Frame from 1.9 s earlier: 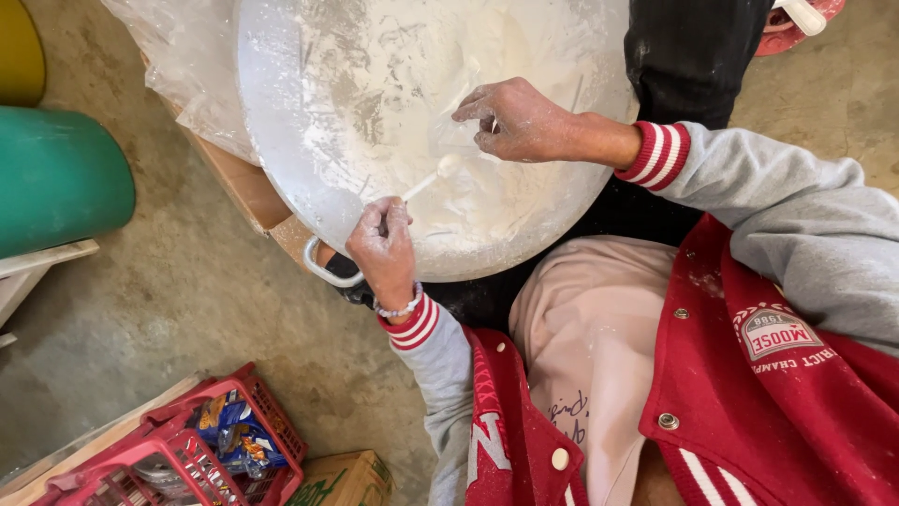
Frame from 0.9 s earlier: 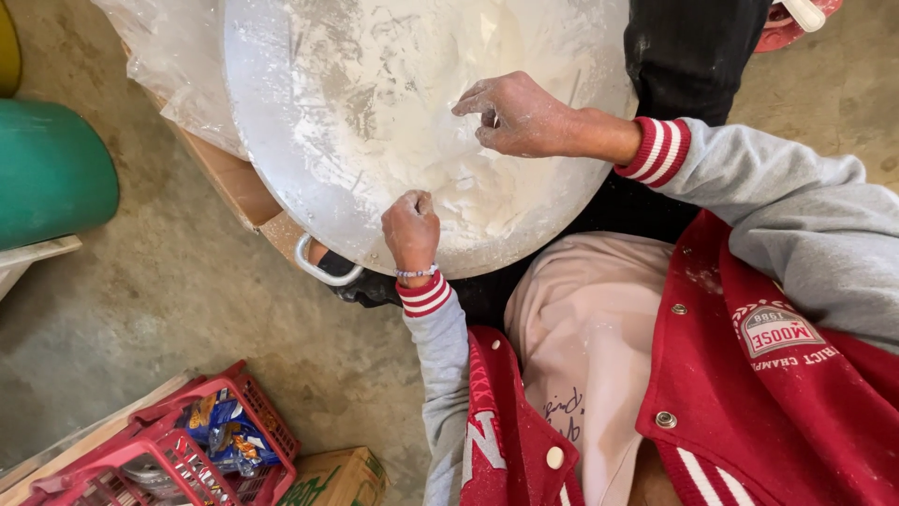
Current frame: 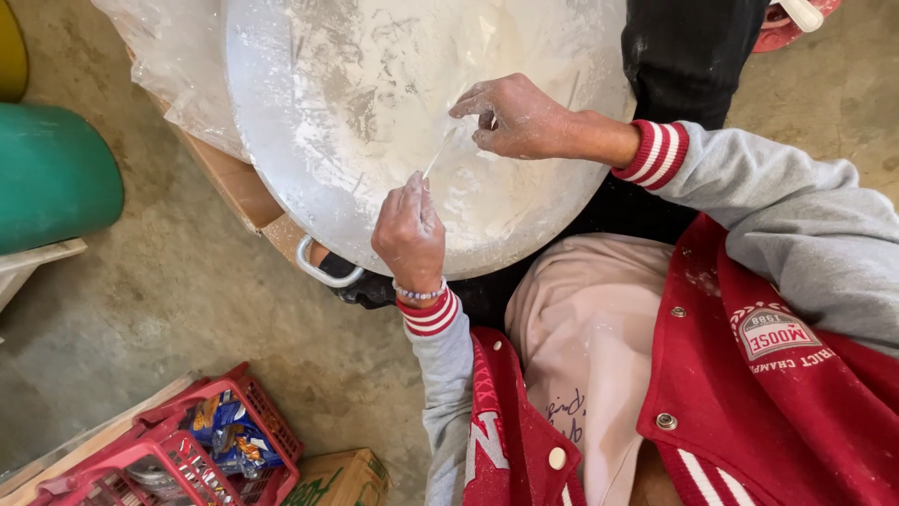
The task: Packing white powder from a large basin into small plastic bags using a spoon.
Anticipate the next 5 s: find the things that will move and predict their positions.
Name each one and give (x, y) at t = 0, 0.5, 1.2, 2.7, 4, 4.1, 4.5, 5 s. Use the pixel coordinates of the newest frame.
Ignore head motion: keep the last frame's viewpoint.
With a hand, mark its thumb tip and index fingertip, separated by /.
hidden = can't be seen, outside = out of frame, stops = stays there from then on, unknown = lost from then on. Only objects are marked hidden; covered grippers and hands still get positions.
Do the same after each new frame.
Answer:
small white plastic spoon: (438, 152) (408, 185) (461, 200) (455, 152) (455, 165) (463, 157) (471, 140) (453, 162)
small clear plastic bag: (462, 132) (468, 100) (489, 116) (481, 134) (495, 125) (493, 130) (494, 125) (504, 107)
left hand: (422, 183)/(418, 173) (384, 204)/(387, 201) (450, 202)/(456, 201) (427, 178)/(431, 178) (424, 190)/(427, 188) (432, 179)/(436, 177) (448, 173)/(449, 168) (428, 186)/(433, 186)
right hand: (483, 132)/(454, 117) (488, 101)/(457, 80) (510, 116)/(483, 93) (503, 138)/(474, 113) (515, 131)/(488, 109) (513, 136)/(484, 114) (518, 131)/(488, 108) (529, 116)/(504, 87)

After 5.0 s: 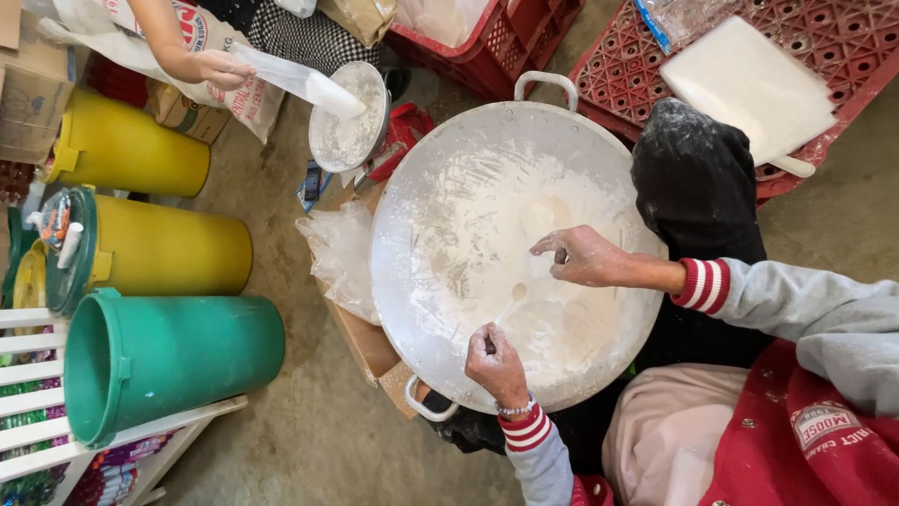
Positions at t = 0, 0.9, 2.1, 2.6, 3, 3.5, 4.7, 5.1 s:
small white plastic spoon: (507, 308) (517, 283) (516, 338) (508, 310) (493, 320) (502, 318) (518, 306) (494, 332)
small clear plastic bag: (539, 267) (542, 263) (523, 287) (524, 293) (526, 292) (537, 275) (534, 291) (536, 296)
left hand: (491, 326)/(493, 326) (495, 306)/(495, 302) (501, 345)/(507, 343) (496, 330)/(498, 328) (474, 341)/(475, 341) (485, 340)/(488, 338) (503, 331)/(504, 324) (479, 349)/(481, 352)
right hand: (559, 270)/(538, 254) (551, 265)/(528, 250) (542, 288)/(520, 272) (541, 300)/(517, 285) (545, 296)/(522, 281) (555, 275)/(534, 263) (548, 294)/(525, 283) (549, 295)/(541, 296)

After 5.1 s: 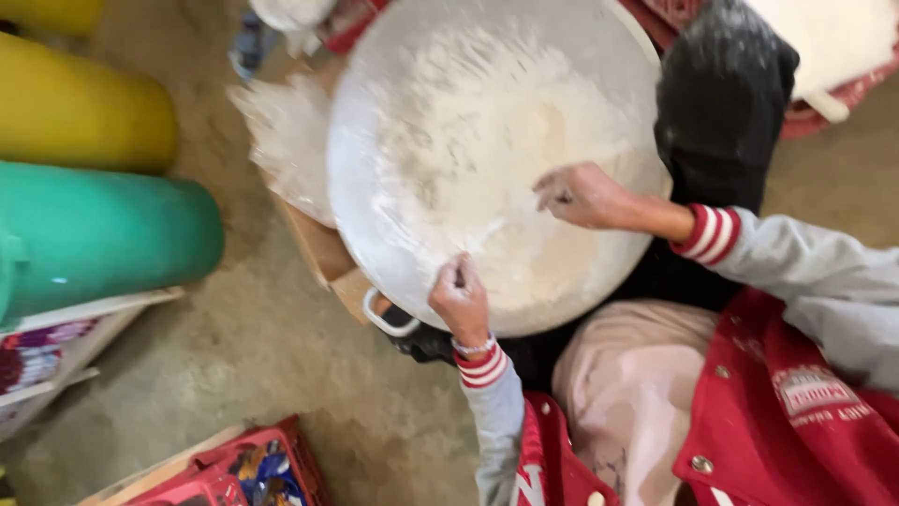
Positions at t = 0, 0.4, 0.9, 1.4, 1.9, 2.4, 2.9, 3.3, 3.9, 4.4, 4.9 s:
small white plastic spoon: (482, 239) (511, 254) (491, 260) (504, 224) (488, 231) (487, 237) (506, 257) (502, 224) (481, 242) (498, 248) (518, 225)
small clear plastic bag: (534, 205) (529, 210) (527, 208) (512, 212) (514, 219) (550, 203) (530, 196) (526, 208) stops
left hand: (463, 256)/(464, 259) (499, 266)/(502, 269) (472, 263)/(478, 263) (493, 242)/(496, 243) (475, 251)/(477, 256) (468, 255)/(469, 255) (488, 262)/(493, 262) (486, 243)/(485, 243) (468, 249)/(471, 246) (485, 257)/(490, 259) (499, 241)/(499, 239)
right hand: (549, 206)/(539, 206) (544, 206)/(538, 202) (542, 215)/(533, 209) (532, 226)/(511, 206) (531, 226)/(518, 210) (567, 204)/(556, 198) (546, 203)/(528, 180) (544, 215)/(516, 193) stops

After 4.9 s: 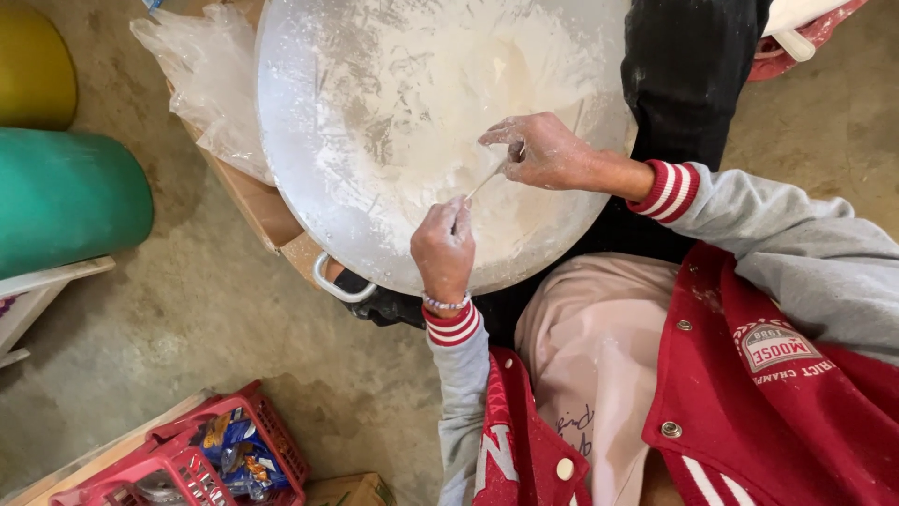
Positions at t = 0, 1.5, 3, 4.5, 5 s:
small white plastic spoon: (485, 183) (474, 199) (467, 232) (432, 187) (435, 187)
left hand: (465, 201)/(465, 198) (444, 216)/(448, 216) (451, 236)/(454, 239) (413, 219)/(413, 219) (415, 219)/(414, 219)
right hand: (512, 163)/(480, 140) (519, 161)/(487, 137) (509, 192)/(476, 173) unknown

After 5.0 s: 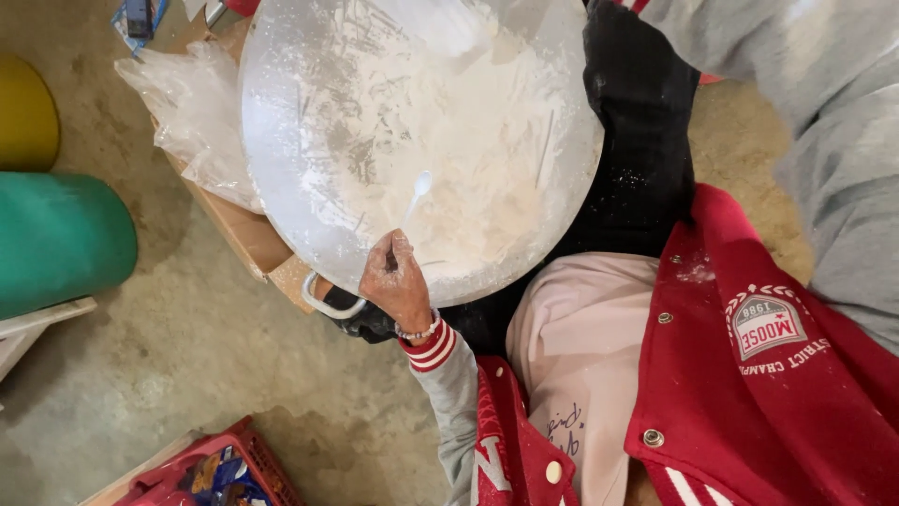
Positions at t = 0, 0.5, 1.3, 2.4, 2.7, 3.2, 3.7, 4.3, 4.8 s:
small white plastic spoon: (414, 202) (415, 203) (455, 222) (432, 190) (437, 191) (422, 216) (478, 223) (438, 195) (437, 218)
small clear plastic bag: hidden (462, 80) (457, 183) (454, 176) (460, 178) (466, 169) (470, 178) (462, 176) (466, 171)
left hand: (397, 234)/(396, 234) (404, 217)/(407, 214) (434, 230)/(443, 228) (415, 215)/(411, 213) (418, 211)/(418, 212) (408, 232)/(413, 232) (464, 230)/(466, 232) (424, 220)/(422, 218) (420, 234)/(425, 235)

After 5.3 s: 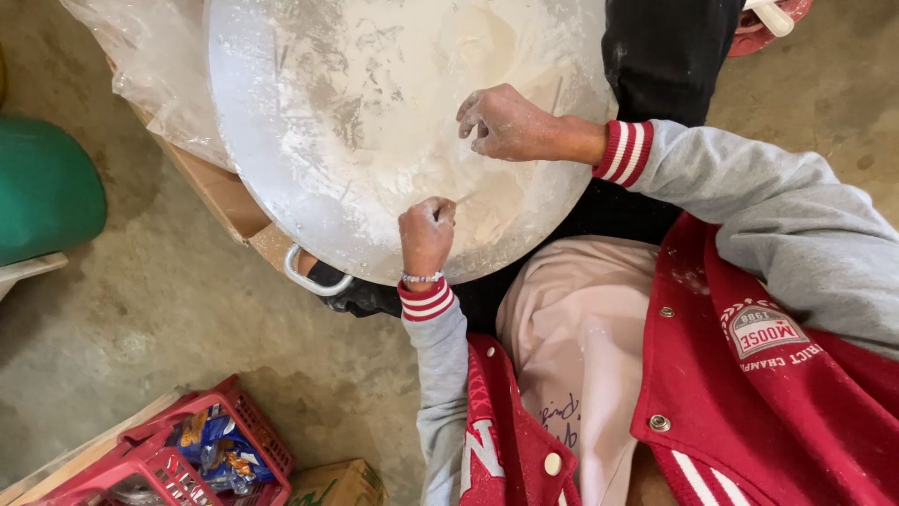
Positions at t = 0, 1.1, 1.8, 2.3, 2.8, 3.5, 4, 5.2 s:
small white plastic spoon: (468, 198) (455, 203) (443, 168) (438, 155) (413, 192) (481, 192) (441, 183) (467, 203)
left hand: (450, 205)/(454, 208) (442, 212)/(445, 213) (423, 189)/(422, 185) (420, 176)/(421, 185) (389, 213)/(393, 210) (467, 200)/(472, 209) (411, 204)/(420, 215) (450, 205)/(456, 213)
right hand: (479, 140)/(466, 141) (483, 143)/(460, 124) (483, 145)/(458, 124) (482, 129)/(453, 131) (487, 120)/(471, 139) (494, 128)/(470, 146) (476, 131)/(449, 129) (488, 125)/(456, 119)

